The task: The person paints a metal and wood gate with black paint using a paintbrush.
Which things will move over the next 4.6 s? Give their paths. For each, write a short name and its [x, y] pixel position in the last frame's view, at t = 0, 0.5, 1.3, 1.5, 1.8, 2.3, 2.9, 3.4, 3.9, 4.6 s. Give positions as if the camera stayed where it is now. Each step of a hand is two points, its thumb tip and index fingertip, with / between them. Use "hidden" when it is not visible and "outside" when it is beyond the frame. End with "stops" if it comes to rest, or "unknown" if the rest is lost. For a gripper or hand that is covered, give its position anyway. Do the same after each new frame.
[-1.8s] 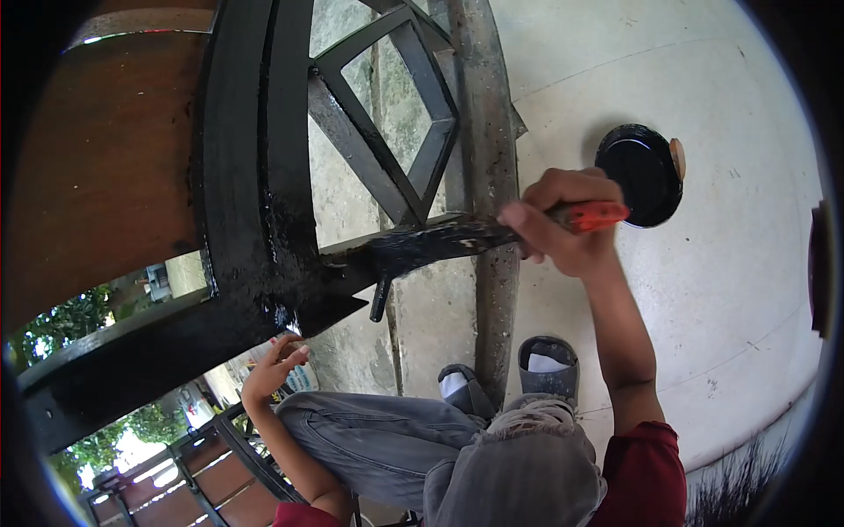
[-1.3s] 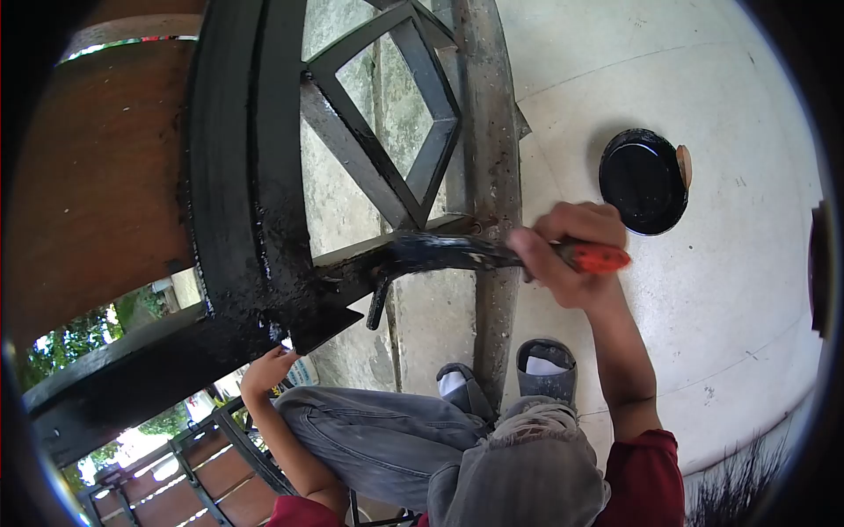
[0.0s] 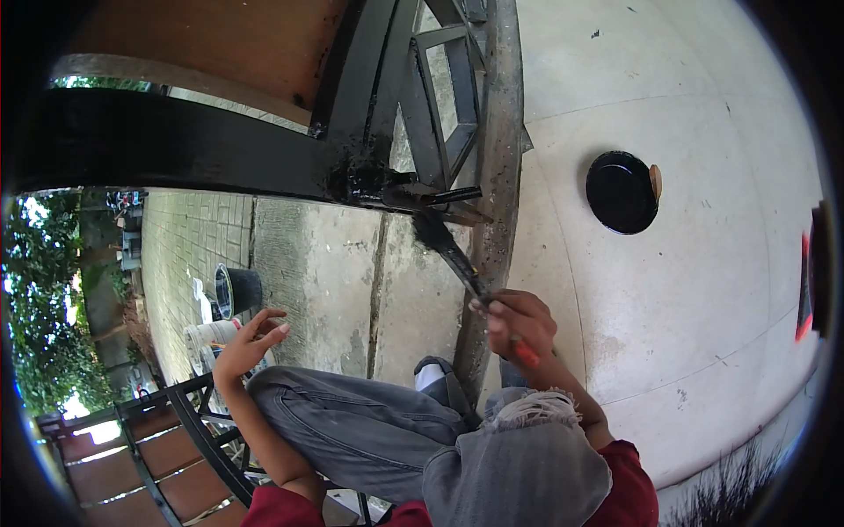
paintbrush with orange-red handle tip: [468, 274] [462, 276] [460, 267] [463, 279] [475, 267] [510, 249] [529, 221] [524, 231] [510, 235] [521, 217]
left hand: [284, 328]/[285, 315] [286, 327]/[286, 314] [281, 335]/[280, 322] [279, 339]/[278, 325] [276, 343]/[276, 328] [278, 340]/[279, 326] [288, 322]/[291, 310] [295, 316]/[297, 306] [292, 320]/[293, 309] [286, 329]/[287, 317]
right hand: [499, 305]/[506, 295] [478, 296]/[483, 302] [473, 294]/[485, 312] [475, 291]/[485, 307] [482, 278]/[494, 298] [534, 233]/[531, 257] [549, 199]/[547, 231] [544, 217]/[544, 250] [542, 221]/[539, 248] [554, 198]/[547, 214]

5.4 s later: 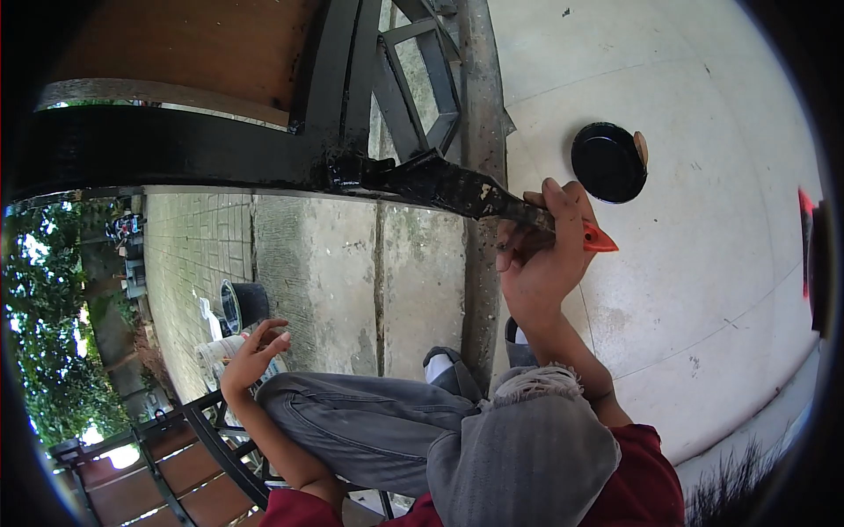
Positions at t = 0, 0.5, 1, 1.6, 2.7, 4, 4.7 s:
paintbrush with orange-red handle tip: [508, 207] [556, 197] [492, 189] [490, 185] [447, 188] [512, 202] [512, 199]
right hand: [557, 183]/[548, 215] [603, 190]/[586, 214] [540, 166]/[530, 180] [544, 165]/[534, 181] [475, 185]/[468, 205] [547, 190]/[537, 204] [535, 177]/[522, 203]

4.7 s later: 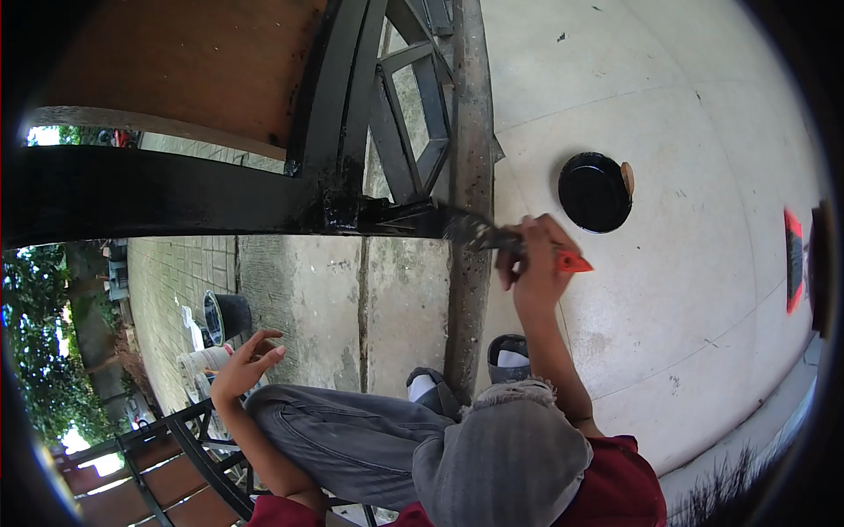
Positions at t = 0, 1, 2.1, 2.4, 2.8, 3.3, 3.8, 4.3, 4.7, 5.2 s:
paintbrush with orange-red handle tip: [501, 238] [465, 233] [428, 300] [450, 284] [480, 166] [484, 227] [483, 244] [488, 238] [498, 237] [504, 232]
left hand: [281, 351]/[280, 338] [266, 374]/[258, 350] [277, 431]/[268, 396] [277, 431]/[267, 396] [270, 432]/[261, 397] [276, 427]/[264, 390] [281, 411]/[271, 379] [284, 398]/[278, 372] [284, 384]/[282, 361] [282, 367]/[283, 346]
right hand: [524, 219]/[510, 243] [516, 215]/[503, 241] [435, 310]/[441, 295] [467, 285]/[474, 279] [493, 132]/[489, 156] [526, 206]/[514, 223] [516, 229]/[507, 253] [518, 225]/[509, 246] [520, 222]/[510, 242] [524, 209]/[514, 232]

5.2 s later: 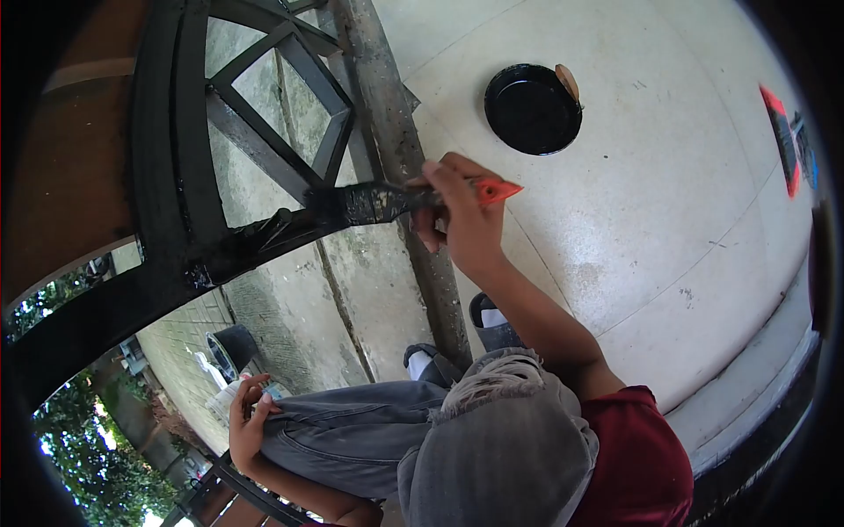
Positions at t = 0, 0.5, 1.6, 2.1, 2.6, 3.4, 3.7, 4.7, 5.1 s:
paintbrush with orange-red handle tip: [409, 200] [421, 188] [411, 206] [406, 205] [420, 202] [430, 202] [407, 219] [395, 279] [377, 141]
right hand: [425, 165]/[421, 196] [432, 170]/[433, 195] [430, 179]/[427, 202] [421, 175]/[419, 201] [428, 177]/[429, 204] [429, 188]/[435, 208] [430, 186]/[431, 214] [394, 282]/[411, 289] [415, 99]/[389, 126]

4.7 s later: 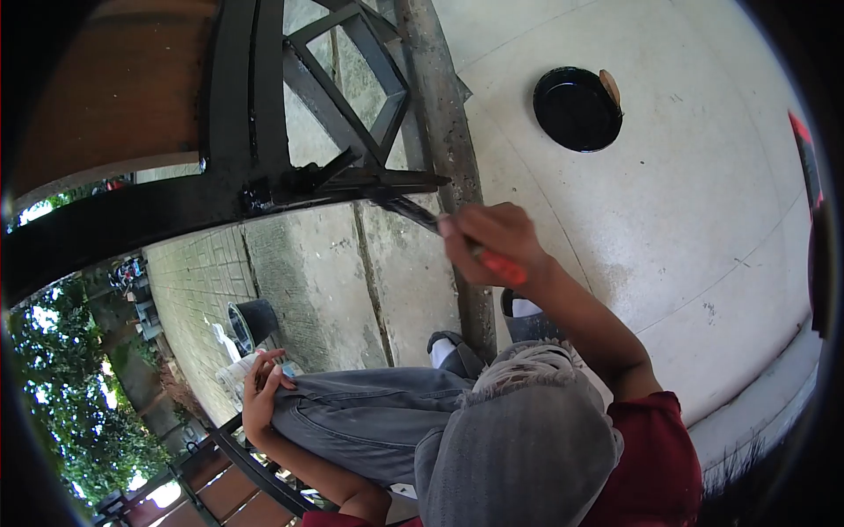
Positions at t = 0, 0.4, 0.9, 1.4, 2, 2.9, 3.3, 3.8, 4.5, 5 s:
paintbrush with orange-red handle tip: [442, 229] [439, 104] [431, 109] [433, 100] [433, 121] [455, 123] [443, 123] [443, 120] [401, 86] [441, 110]
left hand: [276, 366]/[279, 351] [280, 355]/[283, 341] [284, 331]/[291, 327] [288, 315]/[298, 316] [285, 319]/[295, 314] [303, 299]/[314, 306] [315, 298]/[325, 308] [320, 306]/[328, 318] [326, 309]/[333, 322] [281, 318]/[292, 331]
right hand: [440, 233]/[457, 239] [476, 71]/[450, 94] [432, 90]/[461, 97] [430, 89]/[458, 93] [442, 99]/[471, 103] [451, 116]/[472, 118] [444, 114]/[465, 116] [443, 108]/[465, 113] [403, 79]/[433, 65] [448, 87]/[489, 92]

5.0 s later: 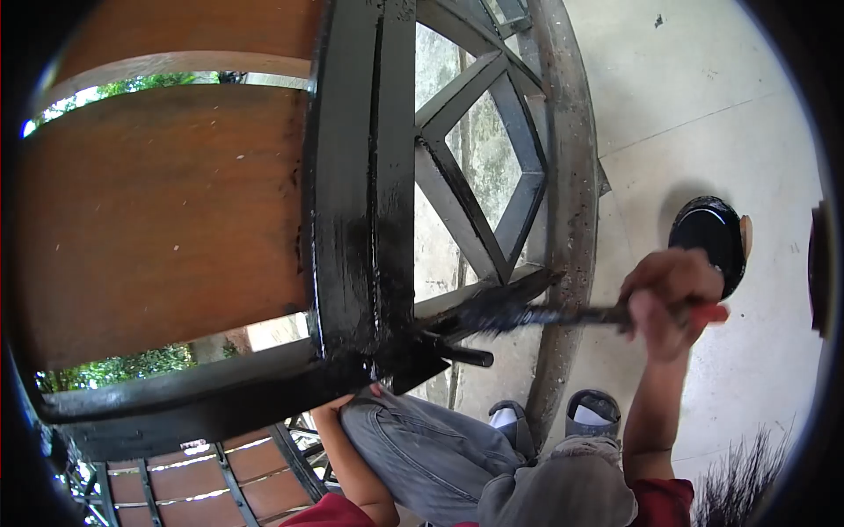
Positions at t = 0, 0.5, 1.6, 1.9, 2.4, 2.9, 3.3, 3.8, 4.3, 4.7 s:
paintbrush with orange-red handle tip: [587, 316] [578, 464] [580, 381] [621, 344] [584, 326] [598, 316] [578, 350] [541, 373] [542, 372] [544, 349]
left hand: [367, 369]/[374, 380] [363, 391]/[370, 380] [349, 412]/[354, 399] [347, 403]/[355, 391] [356, 388]/[366, 378] [360, 386]/[369, 375] [377, 423]/[372, 402] [382, 463]/[370, 430] stops
right hand: [604, 291]/[640, 309] [621, 495]/[639, 504] [615, 373]/[616, 404] [639, 330]/[643, 361] [603, 315]/[609, 341] [602, 305]/[609, 326] [590, 352]/[596, 366] [540, 389]/[549, 384] [543, 382]/[548, 389] [548, 352]/[557, 365]

